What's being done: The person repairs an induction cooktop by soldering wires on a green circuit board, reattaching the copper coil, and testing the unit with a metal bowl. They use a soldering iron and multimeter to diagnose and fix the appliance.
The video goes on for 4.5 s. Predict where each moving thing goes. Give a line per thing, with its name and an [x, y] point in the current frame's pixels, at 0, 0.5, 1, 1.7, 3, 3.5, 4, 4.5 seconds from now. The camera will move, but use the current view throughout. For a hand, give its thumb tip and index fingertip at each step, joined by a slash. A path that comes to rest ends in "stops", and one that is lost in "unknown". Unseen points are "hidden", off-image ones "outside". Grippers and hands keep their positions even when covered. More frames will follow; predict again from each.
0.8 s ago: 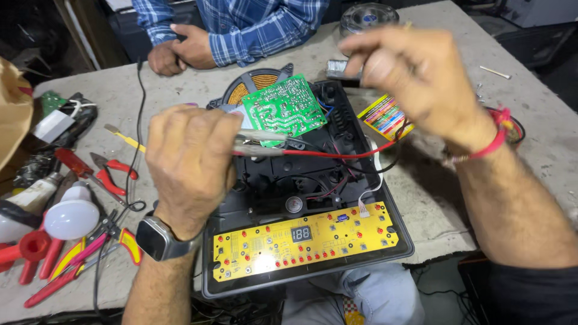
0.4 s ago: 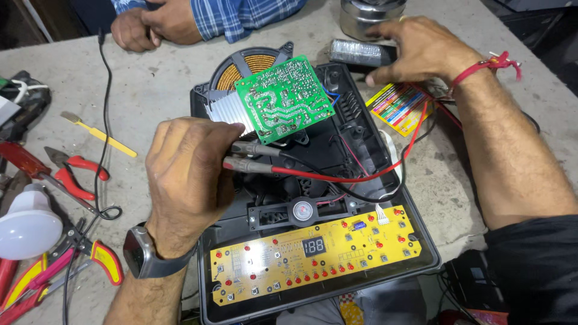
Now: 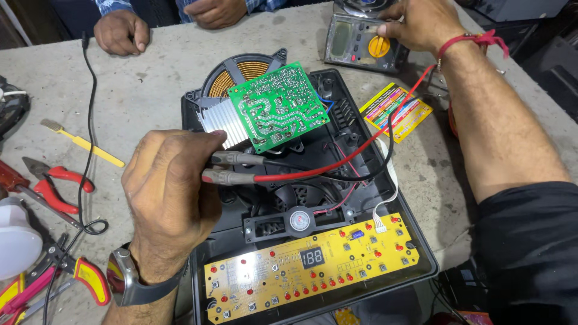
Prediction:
grey multimeter with yellow dial: [366, 44] [358, 45] [360, 47] [357, 47] [352, 47] [357, 46] stops
red and black test probes: [232, 168] [237, 179] [231, 180] [220, 165] [221, 157] [219, 159] [230, 158] [229, 160]
left hand: [200, 175]/[216, 132] [204, 178]/[219, 141] [209, 173]/[216, 141] [221, 153]/[212, 134] [201, 165]/[212, 133] [212, 150]/[210, 132] [206, 172]/[216, 134] [206, 169]/[218, 137]
right hand: [379, 32]/[383, 15] [352, 69]/[386, 11] [356, 71]/[376, 25] [353, 69]/[376, 27] [353, 46]/[374, 28] [357, 46]/[377, 24] [358, 56]/[382, 25] [361, 57]/[383, 24]

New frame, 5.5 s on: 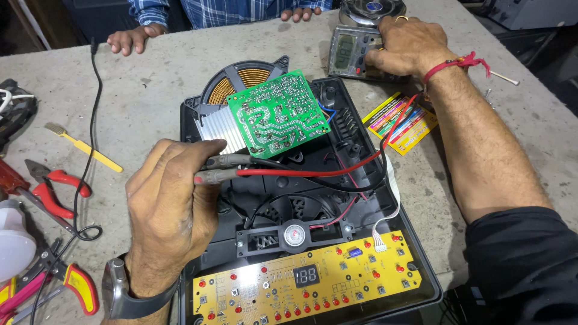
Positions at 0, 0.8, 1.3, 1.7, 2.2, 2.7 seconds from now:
red and black test probes: [220, 170] [224, 166] [220, 171] [228, 168] [242, 164] [243, 163]
left hand: [212, 162]/[212, 139] [220, 160]/[215, 140] [224, 160]/[213, 145] [214, 169]/[216, 144] [216, 175]/[225, 142] [219, 173]/[224, 144]
right hand: [370, 60]/[388, 35] [371, 56]/[386, 32] [382, 56]/[382, 30] [371, 64]/[392, 33] [371, 54]/[389, 32] [372, 52]/[391, 32]

